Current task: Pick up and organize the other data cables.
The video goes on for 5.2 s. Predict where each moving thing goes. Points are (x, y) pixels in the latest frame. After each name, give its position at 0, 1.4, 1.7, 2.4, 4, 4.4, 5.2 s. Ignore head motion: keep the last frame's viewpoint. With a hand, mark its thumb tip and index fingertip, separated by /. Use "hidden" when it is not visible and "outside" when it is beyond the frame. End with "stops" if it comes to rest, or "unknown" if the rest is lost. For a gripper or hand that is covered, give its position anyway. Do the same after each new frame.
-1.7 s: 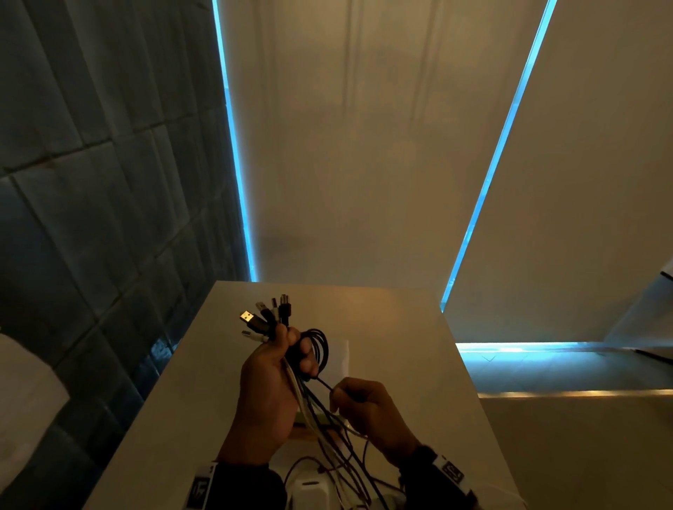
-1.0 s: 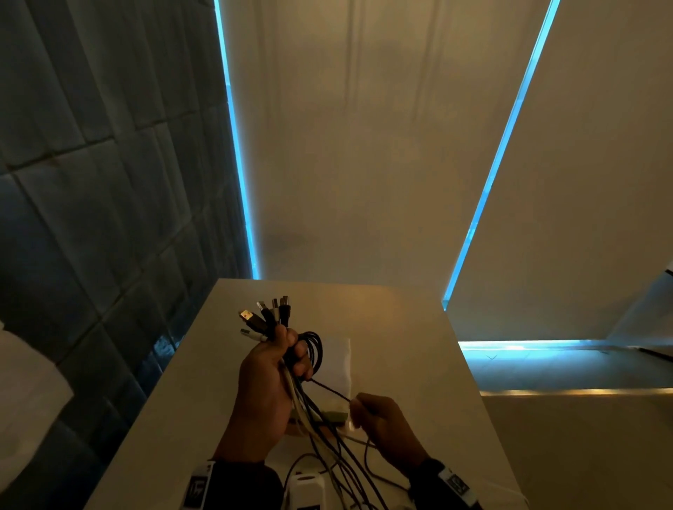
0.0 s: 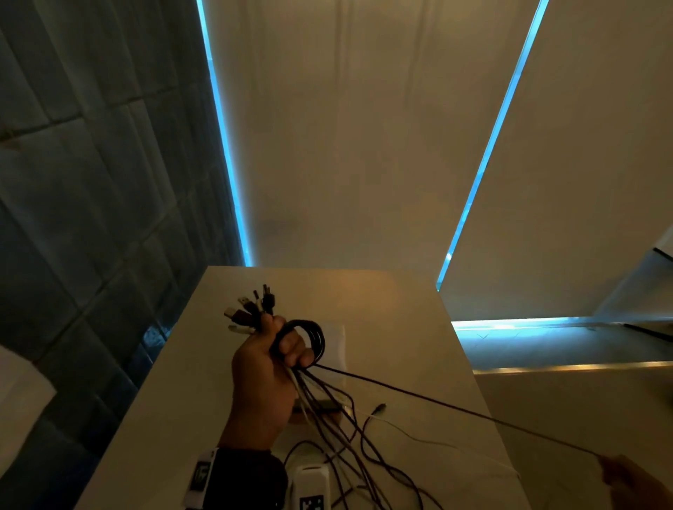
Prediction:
bundle of black and white data cables: (288, 365) (293, 357) hidden hidden (302, 358) (337, 345) (312, 377)
left hand: (270, 314)/(279, 332) (274, 309)/(291, 321) unknown

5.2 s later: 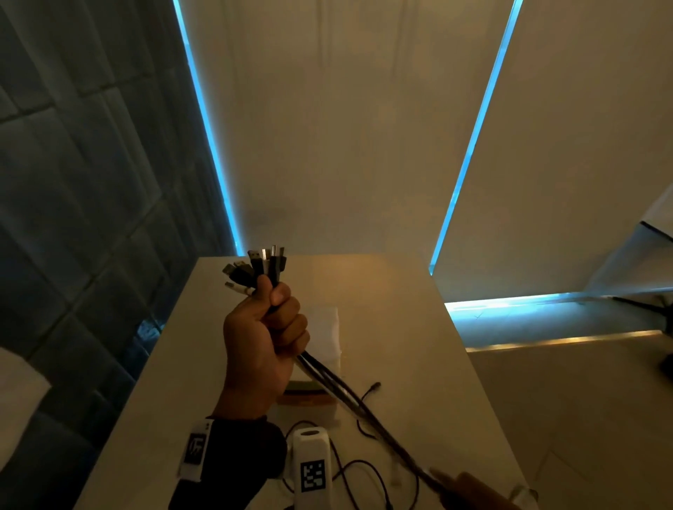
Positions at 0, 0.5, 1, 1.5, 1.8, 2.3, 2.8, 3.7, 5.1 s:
bundle of black and white data cables: (301, 355) (291, 368) (290, 370) (305, 356) (301, 357) (293, 348) (285, 352) (290, 339) (280, 350)
black data cable: (361, 421) (366, 409) (372, 398) (336, 351) (325, 345) (327, 359) (346, 378) (339, 320) (360, 399)
left hand: (267, 280)/(277, 307) (265, 287)/(276, 316) (274, 292)/(286, 319) (317, 306)/(330, 318) (300, 297)/(312, 314) (276, 286)/(294, 315) (259, 280)/(274, 312) (273, 282)/(299, 309) (248, 278)/(267, 310)

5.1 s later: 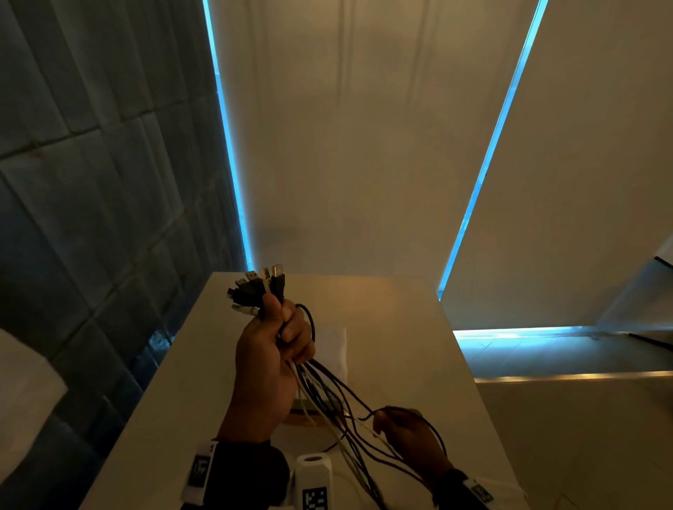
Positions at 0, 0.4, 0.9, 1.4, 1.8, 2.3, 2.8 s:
bundle of black and white data cables: (297, 363) (313, 366) (329, 359) (320, 365) (309, 360) (303, 359) (305, 348)
black data cable: (373, 410) (376, 361) (369, 359) (355, 369) (348, 365) (348, 349) (340, 348)
left hand: (271, 293)/(287, 324) (305, 302)/(317, 332) (321, 307)/(335, 338) (301, 301)/(316, 330) (285, 297)/(300, 326) (285, 294)/(296, 322) (283, 290)/(298, 316)
right hand: (373, 409)/(379, 435) (363, 353)/(358, 371) (350, 356)/(364, 378) (360, 373)/(365, 398) (369, 390)/(376, 414) (393, 366)/(387, 385) (360, 360)/(368, 390)

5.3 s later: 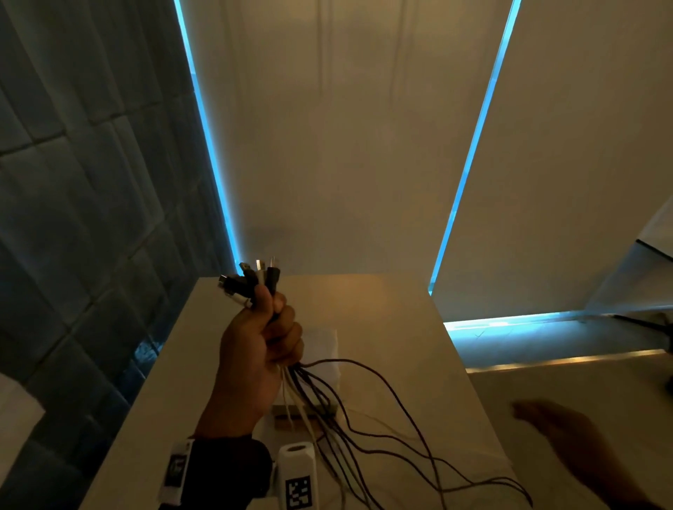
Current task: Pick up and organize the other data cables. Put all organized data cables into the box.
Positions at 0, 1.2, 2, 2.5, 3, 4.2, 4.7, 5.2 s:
bundle of black and white data cables: hidden (330, 339) (409, 340) (367, 332) (406, 362) (357, 352) (325, 368) (400, 356)

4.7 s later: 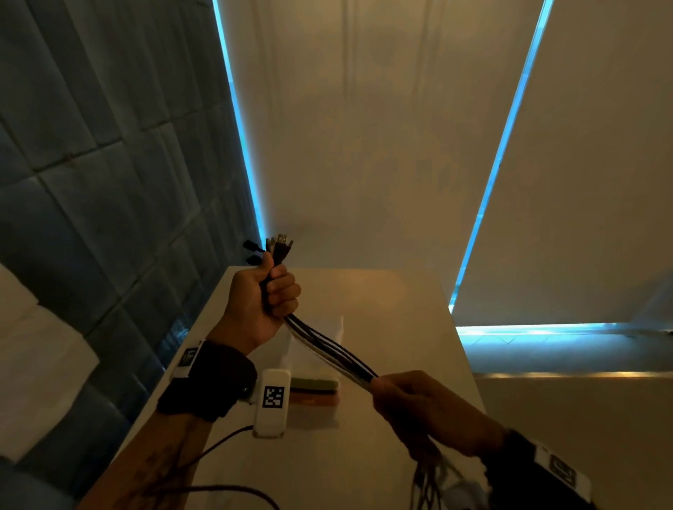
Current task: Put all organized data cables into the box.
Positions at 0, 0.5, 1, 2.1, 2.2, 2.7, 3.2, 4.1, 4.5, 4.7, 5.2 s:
bundle of black and white data cables: (303, 330) (362, 322) (350, 331) (312, 311) (313, 310) (297, 310) (289, 303) (270, 323) (307, 337) (300, 335) (303, 355)
left hand: (271, 251)/(275, 275) (350, 298)/(380, 324) (373, 354)/(377, 370) (330, 288)/(320, 328) (342, 287)/(331, 328) (294, 261)/(305, 288) (312, 261)/(286, 283) (289, 277)/(265, 308) (330, 324)/(313, 330) (326, 326)/(327, 317) (344, 355)/(345, 347)
right hand: (371, 380)/(394, 420) (380, 274)/(392, 295) (360, 286)/(362, 305) (330, 316)/(320, 307) (332, 323)/(323, 314) (313, 343)/(314, 326) (348, 318)/(331, 306) (341, 377)/(362, 402) (338, 332)/(350, 336) (331, 321)/(338, 324) (337, 337)/(345, 319)

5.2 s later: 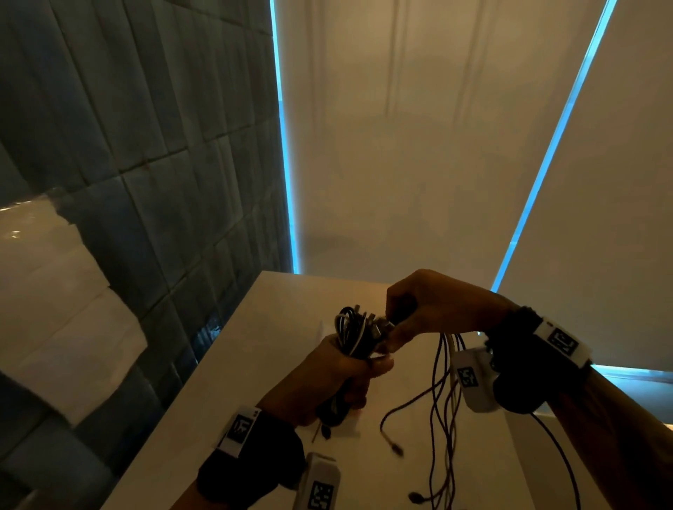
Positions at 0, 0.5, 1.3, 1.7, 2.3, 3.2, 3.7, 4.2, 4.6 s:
bundle of black and white data cables: (349, 358) (341, 346) (351, 345) (318, 318) (314, 330) (297, 304) (306, 314) (337, 345) (344, 351)
left hand: (388, 361)/(389, 354) (362, 324)/(357, 348) (358, 292)/(388, 318) (319, 278)/(325, 297) (336, 286)/(314, 312) (293, 257)/(295, 261) (319, 260)/(307, 288) (368, 341)/(362, 341) (372, 355)/(380, 338)
right hand: (382, 344)/(389, 328) (409, 300)/(400, 327) (356, 332)/(347, 327) (341, 351)/(341, 331) (431, 310)/(403, 313) (340, 360)/(316, 382) (344, 368)/(365, 388) (367, 338)/(373, 339) (365, 329)/(371, 326)

